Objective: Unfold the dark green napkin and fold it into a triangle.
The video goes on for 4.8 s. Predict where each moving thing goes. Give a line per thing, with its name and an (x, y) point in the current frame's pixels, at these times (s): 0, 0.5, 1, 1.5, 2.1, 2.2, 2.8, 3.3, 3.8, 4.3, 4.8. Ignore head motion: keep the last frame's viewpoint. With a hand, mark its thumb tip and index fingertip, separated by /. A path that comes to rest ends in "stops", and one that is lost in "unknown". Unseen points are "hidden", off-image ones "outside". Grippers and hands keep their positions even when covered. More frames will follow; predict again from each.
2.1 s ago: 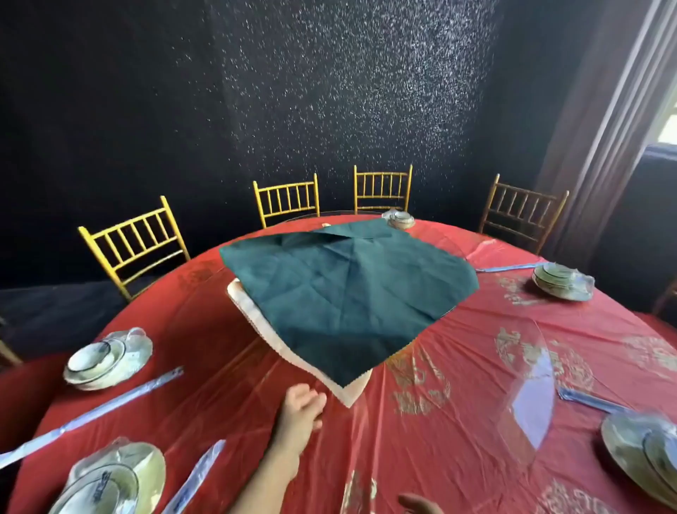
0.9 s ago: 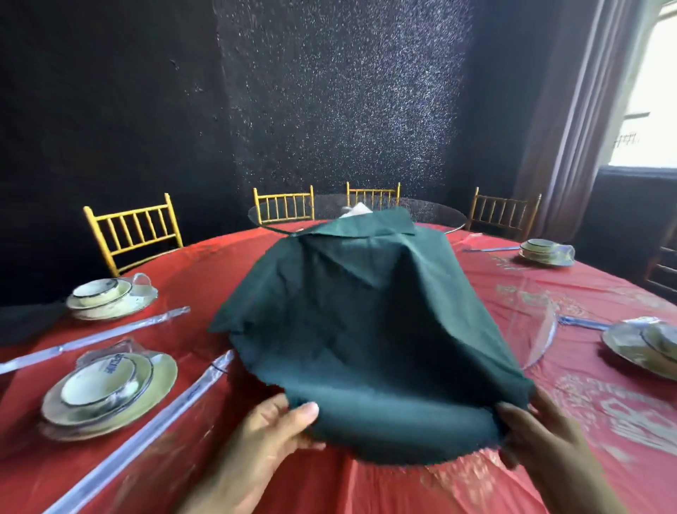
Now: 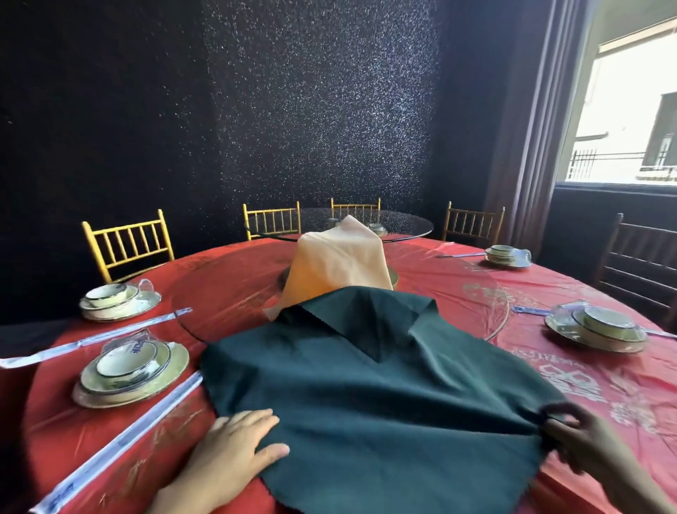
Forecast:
dark green napkin: (381, 397) (390, 411) (384, 398) (389, 421) (392, 424) (387, 426) (386, 415) (385, 408) (390, 401) (426, 331) (425, 372)
left hand: (274, 456)/(286, 396) outside/(352, 480) (336, 387)/(330, 392) (372, 399)/(377, 377) (368, 399)/(367, 406) (365, 364)/(367, 370) (380, 306)/(388, 319) (385, 321)/(394, 311) (384, 314)/(388, 303) (326, 294)/(317, 300) (341, 311)/(313, 326)
right hand: (550, 441)/(542, 422) (461, 404)/(464, 394) (434, 493)/(399, 416) (437, 414)/(444, 418) (426, 414)/(430, 419) (419, 387)/(440, 402) (405, 332)/(413, 340) (400, 322)/(409, 322) (405, 301)/(413, 310) (461, 215)/(467, 221) (445, 212)/(463, 220)

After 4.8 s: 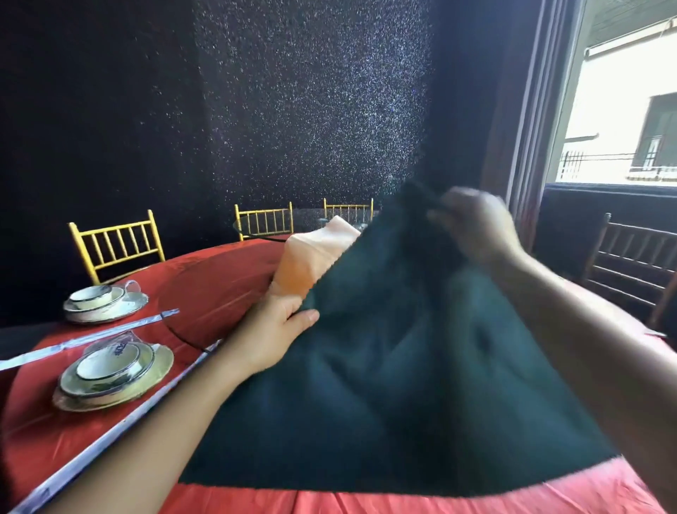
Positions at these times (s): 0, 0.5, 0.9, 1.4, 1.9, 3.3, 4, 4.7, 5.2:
dark green napkin: (407, 371) (361, 442) (354, 427) (349, 421) (354, 410) stops
left hand: (322, 310)/(295, 326) (296, 374)/(282, 385) (280, 367)/(268, 383) (371, 439)/(358, 423) (357, 460)/(355, 432) (374, 470)/(363, 410) (324, 473)/(325, 412) (194, 447)/(208, 407) (368, 455)/(371, 424)
right hand: (426, 211)/(445, 218) (376, 320)/(381, 318) (371, 312)/(375, 313) (366, 312)/(372, 313) (354, 442)/(355, 427) (457, 411)/(477, 373) (362, 430)/(369, 447) (352, 430)/(363, 422) (362, 451)/(367, 440)

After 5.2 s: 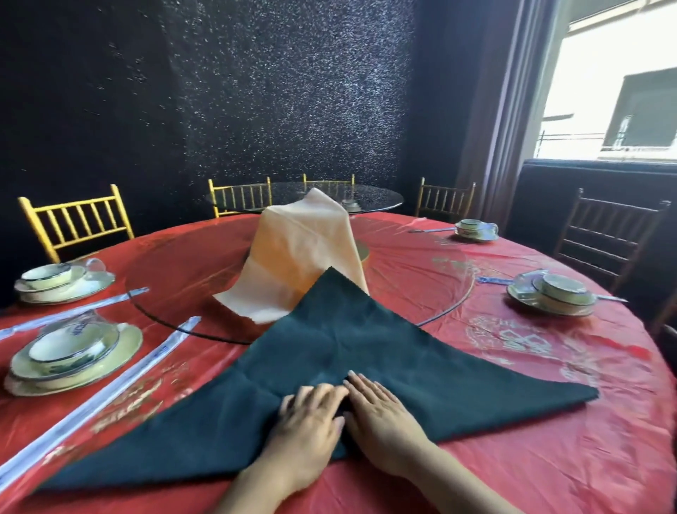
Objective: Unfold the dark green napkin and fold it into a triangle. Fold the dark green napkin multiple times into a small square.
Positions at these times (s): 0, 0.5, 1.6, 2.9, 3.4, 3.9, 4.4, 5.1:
dark green napkin: (333, 382) (333, 382) (333, 382) (333, 382) (330, 382) (327, 385) (332, 381) (351, 376)
left hand: (347, 423)/(350, 394) (365, 434)/(350, 395) (358, 438)/(351, 384) (148, 444)/(139, 430) (126, 465)/(86, 454) (108, 457)/(84, 457) (161, 359)/(169, 355) (301, 300)/(302, 301)
right hand: (342, 420)/(347, 410) (495, 376)/(515, 353) (506, 373)/(546, 350) (347, 433)/(346, 366) (342, 436)/(352, 368) (354, 434)/(348, 368) (348, 441)/(344, 367) (353, 317)/(354, 308)

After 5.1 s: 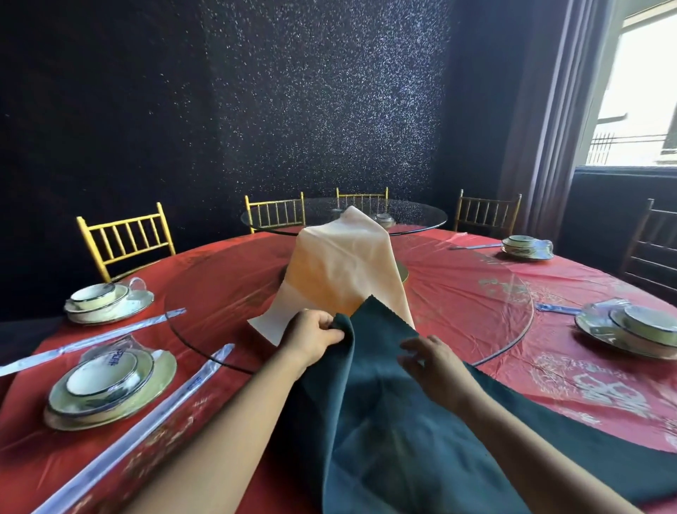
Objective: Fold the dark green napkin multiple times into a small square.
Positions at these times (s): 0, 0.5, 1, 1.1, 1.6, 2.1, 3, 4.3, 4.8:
dark green napkin: (397, 424) (388, 405) (391, 403) (390, 403) (404, 399) (408, 489) outside stops
left hand: (341, 333)/(341, 335) (366, 315)/(365, 317) (368, 312)/(364, 312) (369, 311)/(364, 311) (341, 338)/(327, 353) (284, 443)/(278, 459) (326, 442)/(329, 403) (312, 443)/(312, 405) (317, 443)/(313, 404)
right hand: (399, 356)/(399, 344) (390, 309)/(388, 313) (377, 303)/(380, 312) (375, 305)/(378, 309) (388, 286)/(387, 290) (325, 362)/(333, 344) outside (287, 496)/(313, 426) outside

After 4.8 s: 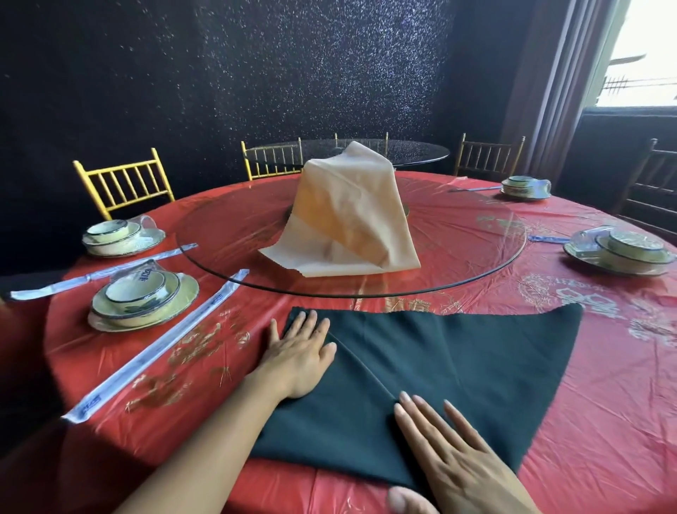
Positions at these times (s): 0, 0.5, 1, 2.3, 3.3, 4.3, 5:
dark green napkin: (413, 387) (413, 387) (413, 387) (413, 387) (403, 381) (374, 379) (369, 375)
left hand: (331, 339)/(326, 312) (364, 351)/(354, 306) (345, 340)/(337, 305) (363, 401)/(348, 338) (330, 329)/(334, 321) (331, 311)/(323, 315) (317, 305)/(308, 311)
right hand: (381, 468)/(394, 391) (345, 401)/(347, 339) (344, 380)/(358, 392) (512, 338)/(540, 321) (522, 293)/(525, 294) (373, 331)/(363, 335) (376, 348)/(364, 324)

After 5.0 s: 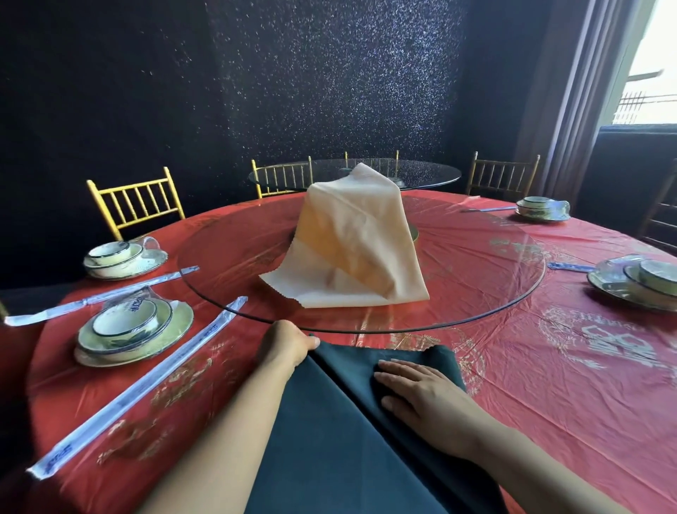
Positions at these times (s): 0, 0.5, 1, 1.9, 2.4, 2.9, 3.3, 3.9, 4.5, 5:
left hand: (316, 340)/(307, 346) (299, 335)/(286, 335) (294, 373)/(302, 368) (347, 357)/(324, 339) (404, 429)/(389, 368) (399, 424)/(388, 369) (405, 426)/(388, 368) (404, 428)/(407, 379) (405, 431)/(408, 383) (400, 426)/(405, 379)
right hand: (377, 401)/(366, 365) (373, 399)/(351, 370) (361, 392)/(354, 379) (389, 408)/(370, 353) (401, 395)/(395, 340) (420, 373)/(428, 315) (380, 446)/(415, 445) (434, 459)/(415, 369) (407, 361)/(438, 326) (385, 453)/(418, 461)

